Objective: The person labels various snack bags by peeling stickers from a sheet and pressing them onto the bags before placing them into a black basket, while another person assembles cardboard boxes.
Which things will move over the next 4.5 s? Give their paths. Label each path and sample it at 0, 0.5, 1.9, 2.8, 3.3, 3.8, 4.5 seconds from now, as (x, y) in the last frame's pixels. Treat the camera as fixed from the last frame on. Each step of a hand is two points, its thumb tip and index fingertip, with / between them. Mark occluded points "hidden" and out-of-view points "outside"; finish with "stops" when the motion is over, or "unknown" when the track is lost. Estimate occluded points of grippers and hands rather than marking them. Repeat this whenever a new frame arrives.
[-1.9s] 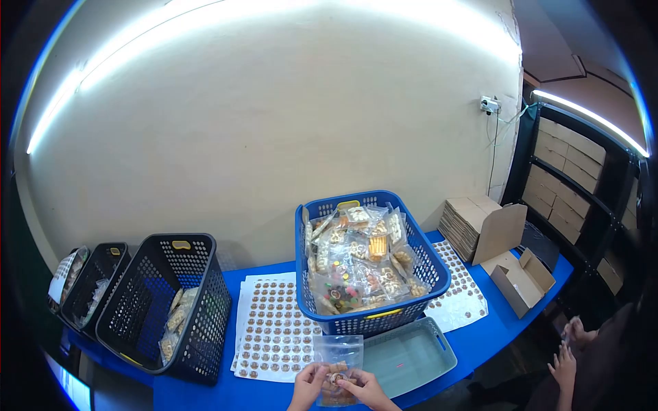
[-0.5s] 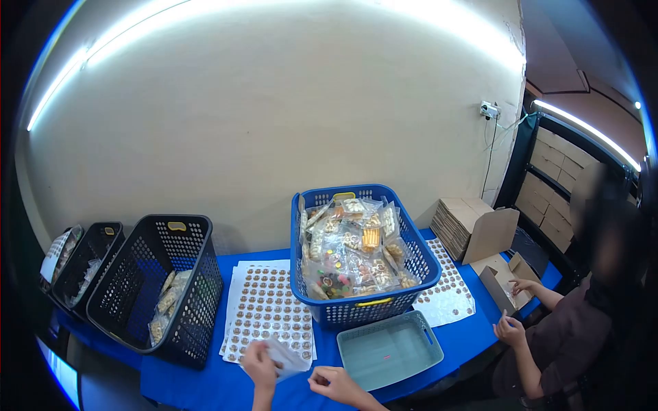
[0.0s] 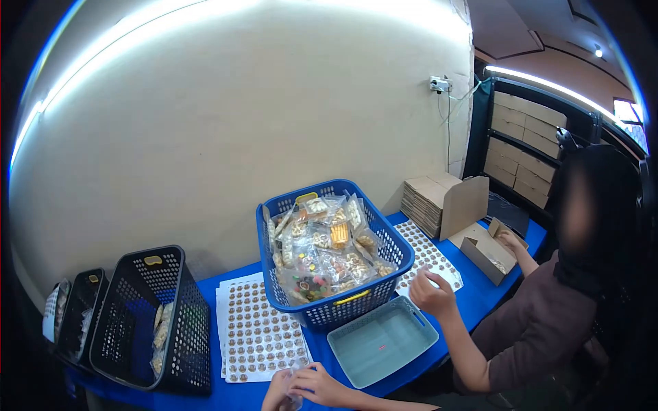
clear bag of brown snacks: (294, 385) (302, 390) (264, 389) (259, 294) hidden hidden hidden
left hand: (292, 379)/(296, 377) (310, 384)/(314, 378) (233, 364)/(248, 356) (204, 383)/(208, 374) (120, 381)/(125, 376) (161, 311)/(161, 309) (161, 313)/(159, 307)
right hand: (296, 397)/(288, 385) (307, 389)/(305, 385) (301, 393)/(291, 387) (268, 326)/(262, 323) (260, 352)/(260, 359) (267, 405)/(288, 387) (262, 405)/(290, 393)

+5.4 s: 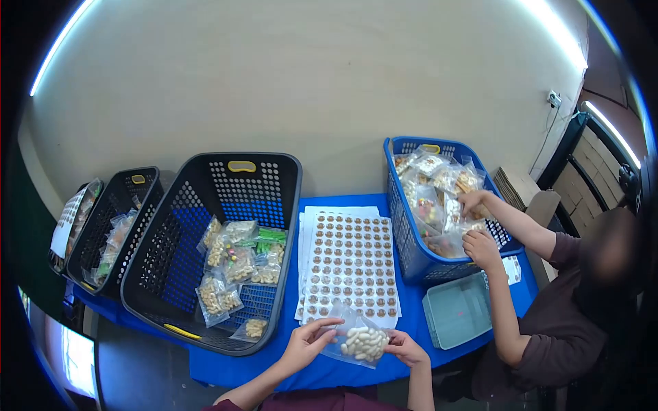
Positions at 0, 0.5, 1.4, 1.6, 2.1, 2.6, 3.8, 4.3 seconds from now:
clear bag of white oblong snacks: (358, 338) (362, 359) (215, 326) (215, 302) (228, 288) (235, 279) (424, 306) (431, 311)
round brown label sticker: hidden hidden (324, 322) (324, 322) (324, 322) (329, 320) (431, 313) (440, 315)
left hand: (333, 333)/(338, 317) (345, 362)/(353, 345) (203, 319)/(223, 325) (203, 296)/(220, 298) (217, 289)/(234, 286) (216, 284)/(243, 280) (418, 316)/(418, 315) (434, 322)/(428, 320)
right hand: (384, 347)/(376, 333) (353, 356)/(348, 349) (322, 334)/(327, 324) (324, 328)/(329, 316) (322, 331)/(323, 326) (327, 322)/(329, 321) (440, 311)/(448, 296) (442, 312)/(451, 296)

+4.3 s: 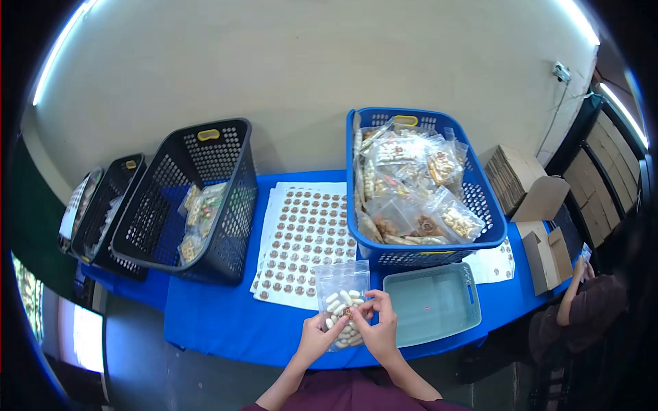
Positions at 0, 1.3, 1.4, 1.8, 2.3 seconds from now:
clear bag of white oblong snacks: (343, 306) (364, 321) (364, 322) (354, 321) (335, 311)
round brown label sticker: (349, 313) (365, 331) (364, 330) (354, 329) (331, 318)
left hand: (345, 319)/(344, 315) (360, 327)/(357, 318) (358, 327)/(354, 318) (347, 329)/(347, 319) (324, 315)/(325, 306)
right hand: (352, 311)/(367, 295) (372, 336)/(370, 322) (371, 335)/(369, 321) (361, 332)/(357, 320) (337, 321)/(336, 310)

